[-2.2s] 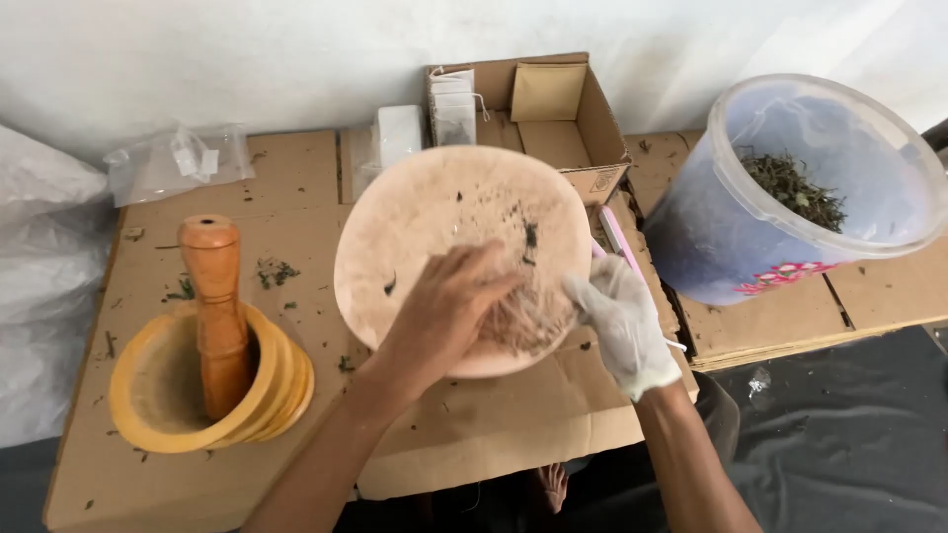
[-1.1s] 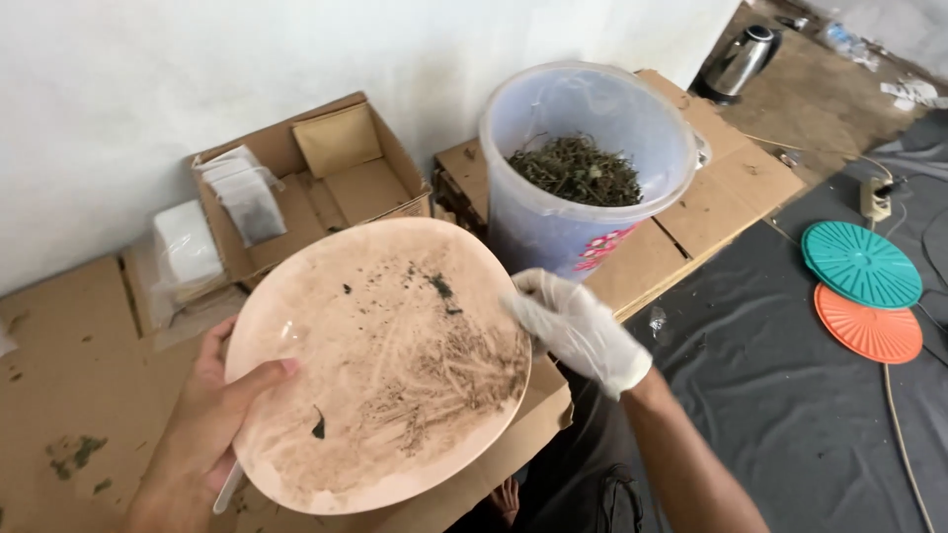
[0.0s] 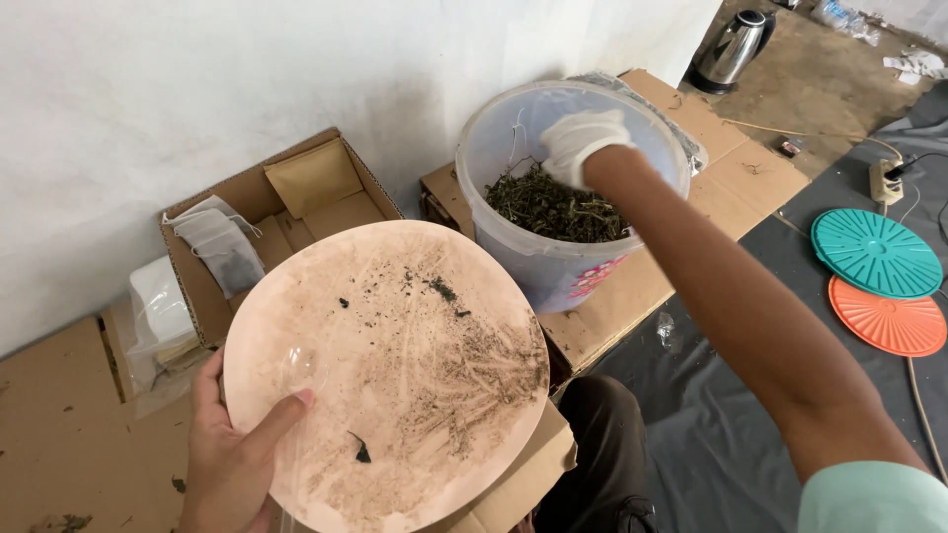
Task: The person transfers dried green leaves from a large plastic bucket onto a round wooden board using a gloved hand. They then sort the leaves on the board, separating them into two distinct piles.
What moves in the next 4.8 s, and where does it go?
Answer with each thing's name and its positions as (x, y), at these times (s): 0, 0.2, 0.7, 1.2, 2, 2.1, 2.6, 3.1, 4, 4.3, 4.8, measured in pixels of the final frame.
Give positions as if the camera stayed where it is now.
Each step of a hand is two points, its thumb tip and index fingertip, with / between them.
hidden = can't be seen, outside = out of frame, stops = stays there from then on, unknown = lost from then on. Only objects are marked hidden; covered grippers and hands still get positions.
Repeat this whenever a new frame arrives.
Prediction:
round pale peach plate: (385, 378) (391, 375) (376, 372) (405, 363) (380, 435) (362, 472) (321, 470) (328, 457) (408, 373) (408, 384) (371, 384)
clear plastic spoon: (292, 437) (297, 439) (292, 451) (328, 441) (293, 521) outside outside outside (294, 458) (300, 479) (269, 467)
handful of dried green leaves: hidden hidden (535, 147) (405, 279) (383, 445) (367, 491) (328, 484) (322, 473) (387, 383) (395, 393) (376, 395)
left hand: (305, 395)/(245, 346) (310, 396)/(245, 351) (300, 392)/(233, 348) (327, 384)/(265, 344) (302, 464)/(235, 425) (287, 520)/(218, 479) (254, 524)/(187, 496) (239, 517)/(165, 484) (289, 446)/(240, 377) (271, 443)/(284, 388) (250, 444)/(283, 404)
right hand: (548, 159)/(558, 160) (543, 234)/(493, 209) (550, 161)/(533, 134) (434, 291)/(405, 269) (538, 229)/(504, 213) (533, 230)/(512, 208) (517, 203)/(512, 184) (400, 355)/(398, 295) (478, 272)/(452, 230) (484, 277)/(457, 233) (537, 156)/(534, 158)

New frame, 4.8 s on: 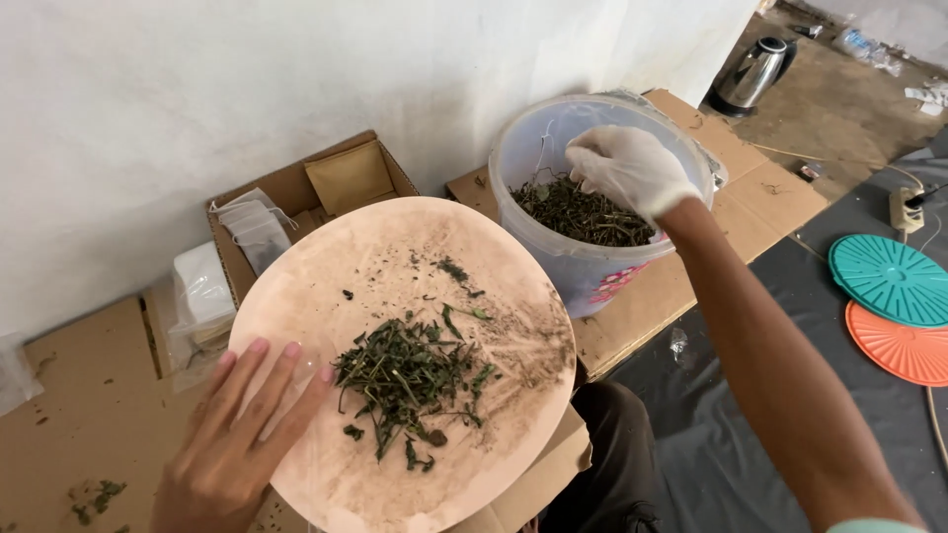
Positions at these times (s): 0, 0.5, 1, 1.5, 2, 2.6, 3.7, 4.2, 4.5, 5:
round pale peach plate: (403, 367) (412, 365) (432, 363) (448, 365) (452, 368) (443, 369) (456, 353) (442, 362) (422, 369) (420, 367)
clear plastic spoon: (308, 437) hidden hidden hidden (367, 431) (359, 434) (370, 432) hidden hidden hidden
handful of dried green leaves: (407, 378) (414, 382) (432, 374) (449, 380) (451, 383) (443, 375) hidden hidden hidden hidden
handful of dried green leaves: hidden hidden hidden hidden hidden (568, 169) (479, 304) hidden hidden hidden
left hand: (290, 416)/(324, 379) outside/(339, 376) (356, 461)/(358, 370) (389, 524)/(375, 379) outside/(376, 386) (336, 412)/(366, 376) (352, 385)/(379, 359) (362, 447)/(368, 375) (377, 501)/(352, 390) (374, 499)/(349, 393)
right hand: (565, 164)/(561, 165) (548, 266)/(527, 247) (577, 178)/(572, 154) (551, 249)/(526, 250) (559, 244)/(537, 237) (572, 179)/(575, 157) (525, 243)/(503, 223) (558, 204)/(552, 203) (573, 226)/(591, 198) (554, 225)/(537, 227)

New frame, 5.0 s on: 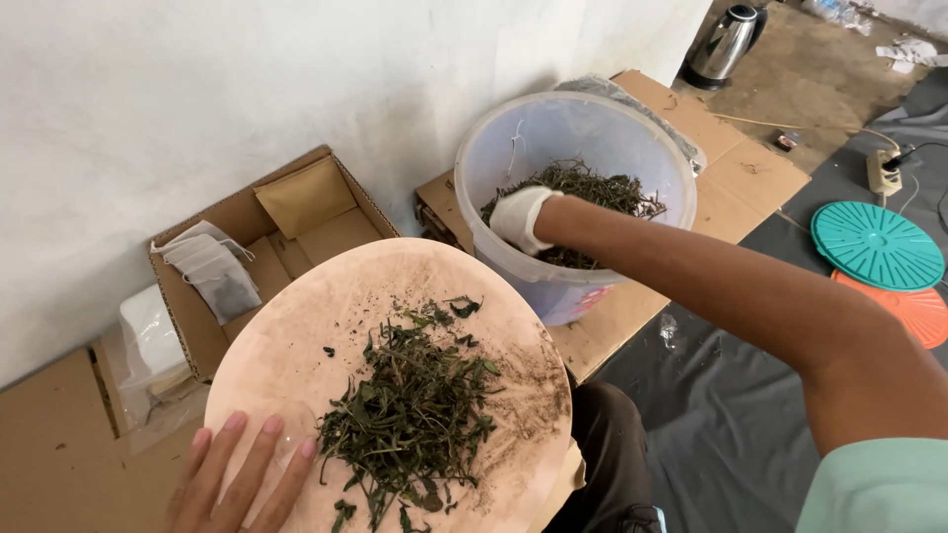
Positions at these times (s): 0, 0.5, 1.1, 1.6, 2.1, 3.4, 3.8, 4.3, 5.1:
handful of dried green leaves: hidden hidden hidden (542, 151) (426, 327) hidden hidden hidden hidden
left hand: outside/(309, 445) outside/(308, 448) outside/(308, 449) outside/(304, 448) (286, 477)/(316, 438) outside/(303, 446) outside/(302, 449) outside/(306, 447) outside/(305, 448)
right hand: (527, 229)/(510, 232) (528, 275)/(506, 222) (540, 247)/(536, 243) (537, 167)/(535, 152) (423, 324)/(408, 301) (539, 199)/(545, 193) (567, 134)/(568, 132) (548, 246)/(505, 204) (541, 191)/(531, 157)

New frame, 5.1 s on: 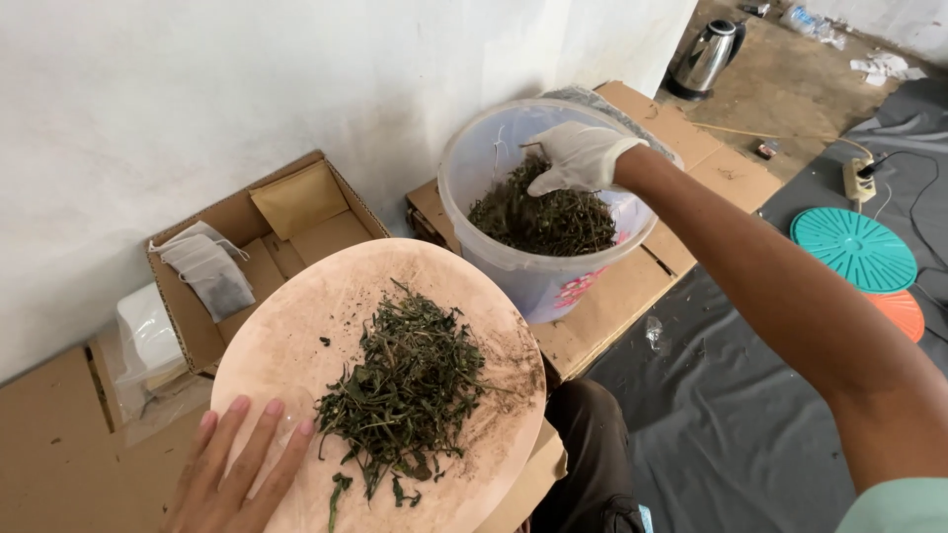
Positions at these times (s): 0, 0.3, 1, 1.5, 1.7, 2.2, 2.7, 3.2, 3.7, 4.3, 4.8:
round pale peach plate: (378, 397) (386, 394) (403, 390) (395, 394) (393, 397) (385, 395) (378, 401) (395, 399) (397, 396) (401, 394) (386, 394)
handful of dried green leaves: (529, 178) (539, 144) (442, 311) hidden hidden hidden hidden hidden hidden hidden hidden
handful of dried green leaves: hidden hidden hidden hidden hidden hidden (537, 191) (488, 259) (498, 225) (467, 276) hidden
left hand: outside/(306, 426) (315, 524)/(312, 418) (293, 441)/(323, 409) (286, 453)/(317, 418) (315, 505)/(320, 425) outside/(310, 429) outside/(306, 430) (294, 453)/(316, 421) (292, 452)/(315, 421) (303, 449)/(320, 418) outside/(317, 427)
right hand: (529, 190)/(520, 159) (534, 160)/(531, 158) (467, 253)/(448, 250) (566, 224)/(541, 176) (528, 256)/(506, 241) (541, 257)/(534, 257) (525, 208)/(529, 179) (494, 266)/(475, 246) (505, 243)/(472, 230) (478, 302)/(437, 281) (552, 143)/(543, 120)

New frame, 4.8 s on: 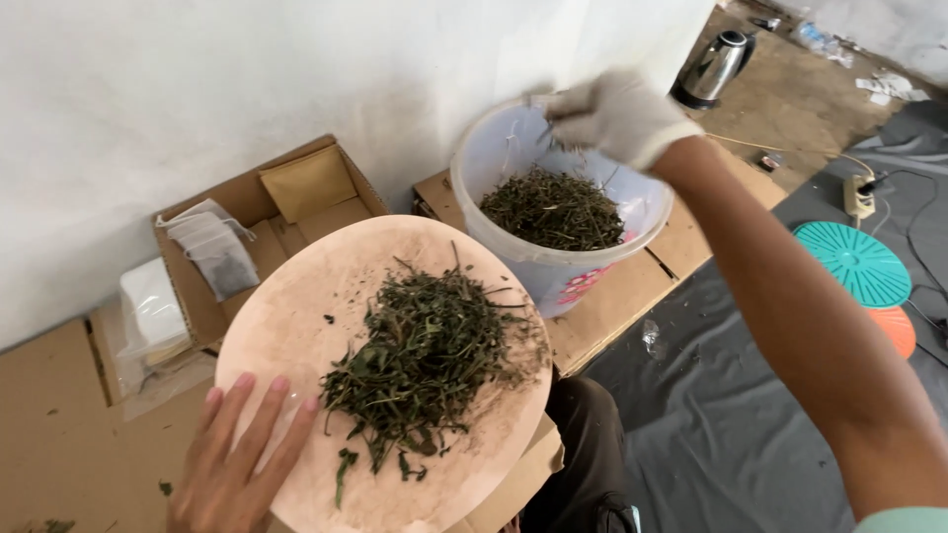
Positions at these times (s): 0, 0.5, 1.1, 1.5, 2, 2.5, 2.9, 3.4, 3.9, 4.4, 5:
right hand: (560, 137)/(551, 115) (545, 255)/(506, 241) (540, 253)/(529, 257) (528, 183)/(520, 172) (554, 262)/(557, 256) (552, 252)/(573, 234) (553, 252)/(561, 250) (552, 247)/(529, 250) (541, 186)/(551, 184) (565, 262)/(562, 239) (558, 252)/(562, 241)

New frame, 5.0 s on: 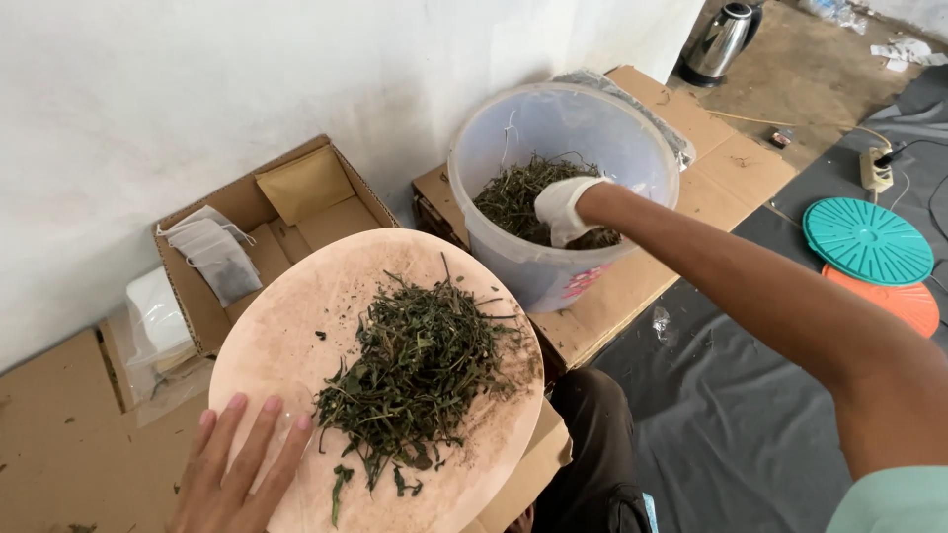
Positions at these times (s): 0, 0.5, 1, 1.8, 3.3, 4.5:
round pale peach plate: (376, 389) (374, 388) (390, 379) (402, 377) (342, 476) (274, 532)
clear plastic spoon: hidden (295, 471) (317, 479) (325, 481) outside hidden
handful of dried green leaves: hidden (568, 143) (514, 169) (403, 259) hidden hidden
left hand: outside/(306, 422) (293, 491)/(301, 419) (286, 443)/(309, 410) (288, 434)/(315, 408) outside outside
right hand: (562, 242)/(567, 231) (560, 153)/(563, 134) (502, 175)/(487, 160) (404, 270)/(399, 266) (421, 368)/(405, 335) (405, 397)/(432, 413)

